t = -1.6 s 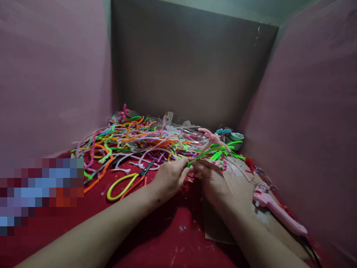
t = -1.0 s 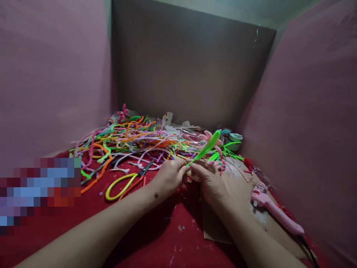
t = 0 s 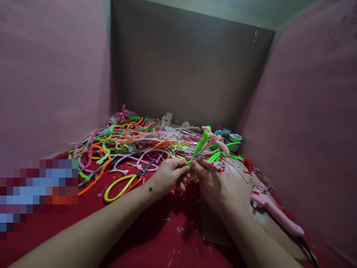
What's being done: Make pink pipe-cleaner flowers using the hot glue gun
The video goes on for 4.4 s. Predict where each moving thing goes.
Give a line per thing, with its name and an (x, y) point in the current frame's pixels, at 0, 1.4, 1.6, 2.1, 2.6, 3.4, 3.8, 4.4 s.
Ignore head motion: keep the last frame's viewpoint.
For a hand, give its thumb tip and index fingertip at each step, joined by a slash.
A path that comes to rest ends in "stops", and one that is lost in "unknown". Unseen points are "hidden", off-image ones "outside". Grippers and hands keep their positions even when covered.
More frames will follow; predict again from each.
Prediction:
right hand: (191, 163)/(186, 159) (192, 163)/(189, 165) (192, 166)/(199, 176) (189, 165)/(187, 171) (191, 165)/(186, 166) (189, 165)/(189, 170) (191, 165)/(188, 165) (193, 163)/(190, 163)

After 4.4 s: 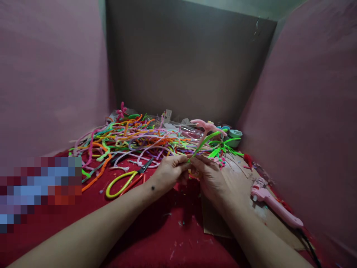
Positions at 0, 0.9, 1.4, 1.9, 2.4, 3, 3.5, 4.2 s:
pink pipe-cleaner flower with green leaf: (203, 141) (195, 147) (194, 149) (190, 149) (186, 147) (189, 148) (193, 144) (185, 145)
roll of clear tape with perforated core: (193, 172) (187, 179) (185, 186) (186, 186) (181, 189) (187, 186) stops
left hand: (192, 165)/(190, 172) (189, 162)/(184, 170) (191, 163)/(190, 171) (193, 167)/(190, 170) (188, 162)/(192, 160) (191, 168)/(183, 166) (192, 162)/(189, 163) (191, 163)/(185, 166)
right hand: (193, 159)/(189, 159) (182, 171)/(185, 178) (179, 172)/(179, 184) (179, 173)/(181, 182) (181, 176)/(170, 181) (179, 173)/(177, 185) unknown

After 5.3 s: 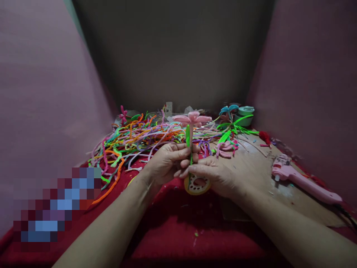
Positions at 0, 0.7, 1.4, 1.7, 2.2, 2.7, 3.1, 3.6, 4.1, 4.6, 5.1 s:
pink pipe-cleaner flower with green leaf: (190, 137) (187, 135) (189, 136) (190, 137) (193, 138) (193, 139) (186, 139) (195, 142) (193, 144) (201, 153) (196, 157)
roll of clear tape with perforated core: (197, 182) (198, 179) (201, 179) (201, 175) (199, 180) (199, 178) (197, 179) (194, 178) (200, 181) (200, 182) (195, 189)
scissors with yellow and red handles: (132, 180) (132, 180) (132, 180) (132, 180) (132, 180) (132, 180) (132, 180) (132, 180) (132, 180) (132, 180) (140, 185)
left hand: (193, 151)/(196, 154) (191, 152)/(195, 150) (190, 151)/(197, 145) (196, 152)/(190, 152) (193, 155)/(194, 156) (200, 160)/(190, 157) (193, 155)/(194, 157) (190, 158)/(197, 158) (188, 159)/(193, 154) (163, 163)/(164, 163) (142, 188)/(143, 178)
right hand: (189, 169)/(183, 179) (190, 168)/(187, 175) (189, 166)/(186, 168) (188, 165)/(187, 166) (187, 168)/(183, 172) (186, 169)/(184, 171) (186, 169)/(181, 172) (189, 173)/(193, 180) (187, 170)/(185, 178) (186, 172)/(186, 179) (193, 181)/(200, 188)

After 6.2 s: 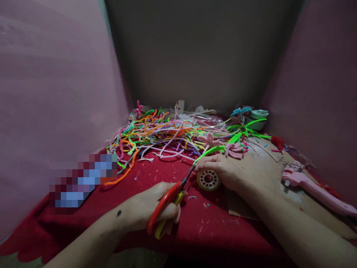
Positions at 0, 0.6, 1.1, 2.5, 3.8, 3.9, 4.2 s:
pink pipe-cleaner flower with green leaf: (208, 149) (208, 150) (206, 151) (206, 155) (203, 131) (203, 131) (200, 134)
scissors with yellow and red handles: (171, 203) (157, 195) (142, 171) stops
left hand: (181, 214)/(180, 218) (177, 193)/(168, 199) (188, 168)/(191, 169) (193, 161)/(189, 165) (205, 158)/(202, 160) (205, 159)/(201, 160) (208, 152)/(205, 157)
right hand: (202, 169)/(199, 173) (203, 167)/(200, 171) (201, 170)/(196, 173) (210, 157)/(204, 158) (203, 165)/(200, 165) (202, 166)/(200, 165) (202, 166)/(201, 168)

